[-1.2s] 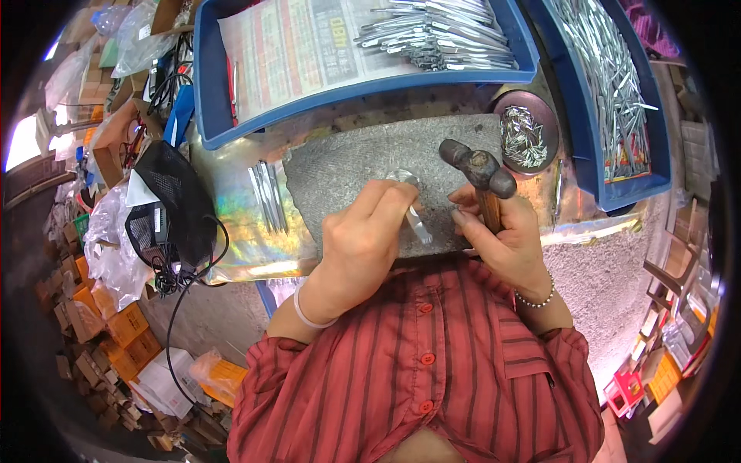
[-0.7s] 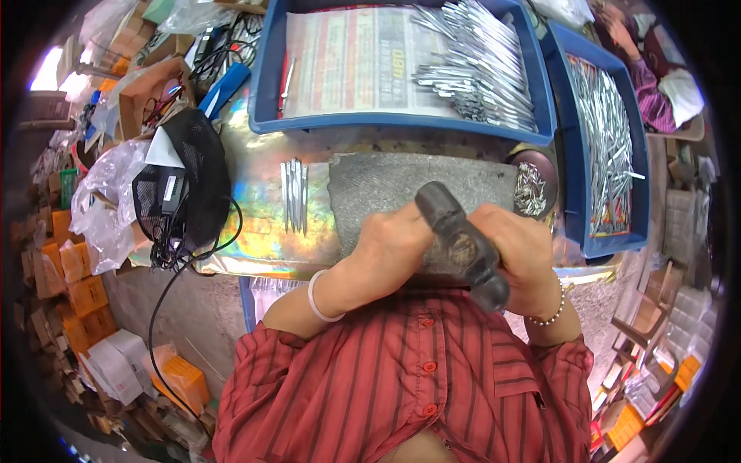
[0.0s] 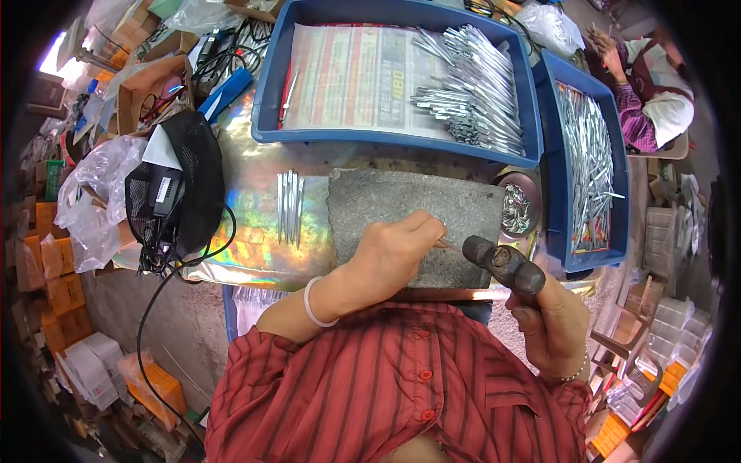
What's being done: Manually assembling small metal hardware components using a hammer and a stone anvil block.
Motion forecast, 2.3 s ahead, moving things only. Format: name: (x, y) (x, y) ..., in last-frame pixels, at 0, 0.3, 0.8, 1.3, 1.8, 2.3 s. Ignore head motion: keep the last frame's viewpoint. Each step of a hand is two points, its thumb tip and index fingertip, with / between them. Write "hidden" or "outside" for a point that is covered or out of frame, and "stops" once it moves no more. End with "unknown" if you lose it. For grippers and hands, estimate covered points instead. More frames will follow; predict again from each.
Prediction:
ball-peen hammer with wooden handle: (509, 272) (557, 290) (491, 282) (471, 232) (472, 241) (472, 241)
long silver metal piece: (441, 242) (442, 243) (434, 243) (367, 193) (384, 204) (420, 230)
small thin metal tool: (534, 248) (534, 248) (534, 248) (534, 248) (539, 264) (544, 281)
left hand: (427, 239)/(439, 236) (425, 239)/(438, 236) (416, 242)/(430, 239) (393, 214)/(401, 215) (402, 217)/(412, 218) (426, 236)/(435, 238)
right hand: (511, 304)/(513, 269) (514, 314)/(516, 263) (514, 329)/(510, 298) (477, 265)/(486, 232) (532, 238)/(544, 221) (552, 286)/(550, 276)

